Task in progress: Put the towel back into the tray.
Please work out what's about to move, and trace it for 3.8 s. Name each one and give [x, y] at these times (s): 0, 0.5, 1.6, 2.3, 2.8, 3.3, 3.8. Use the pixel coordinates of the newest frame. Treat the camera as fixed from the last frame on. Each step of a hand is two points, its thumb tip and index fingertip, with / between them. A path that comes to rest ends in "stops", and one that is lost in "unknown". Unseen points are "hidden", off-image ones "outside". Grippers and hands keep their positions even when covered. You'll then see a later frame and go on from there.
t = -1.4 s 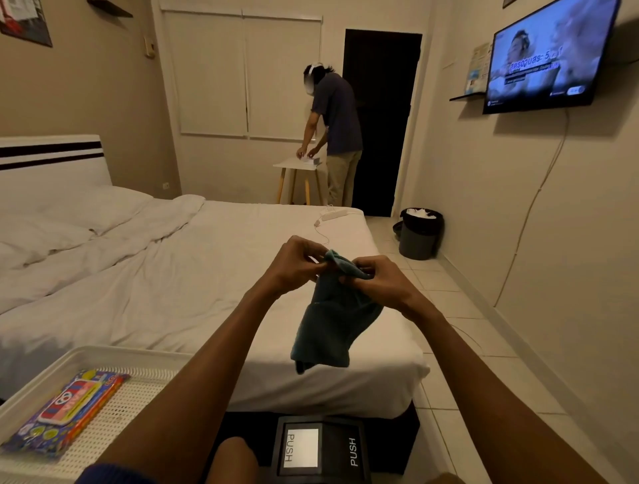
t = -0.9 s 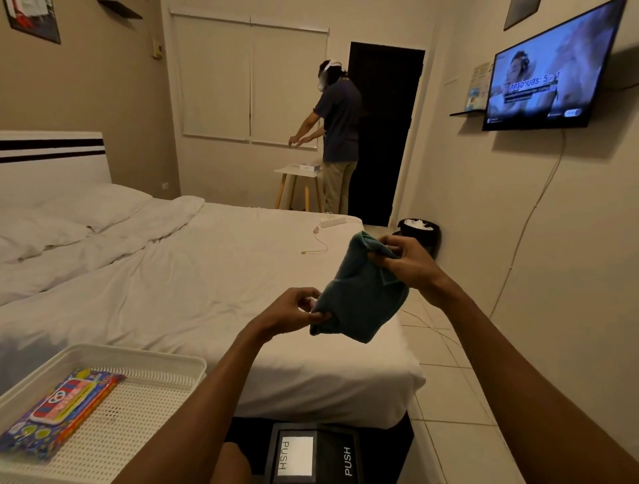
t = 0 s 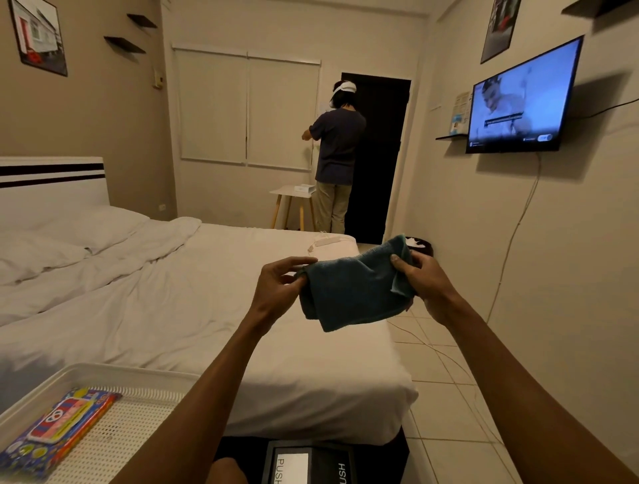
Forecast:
teal towel: [355, 287] [346, 277] [264, 281] [106, 398] [122, 430] [140, 440] [141, 438]
left hand: [308, 270]/[313, 257] [290, 256]/[301, 247] [201, 262]/[218, 256] [54, 419]/[46, 394] outside/[115, 473] [110, 472]/[117, 464] [124, 454]/[120, 442]
right hand: [393, 257]/[394, 255] [391, 256]/[390, 257] [312, 252]/[313, 249] [155, 349]/[154, 341] [171, 392]/[164, 398] [179, 392]/[177, 394] [174, 383]/[177, 375]

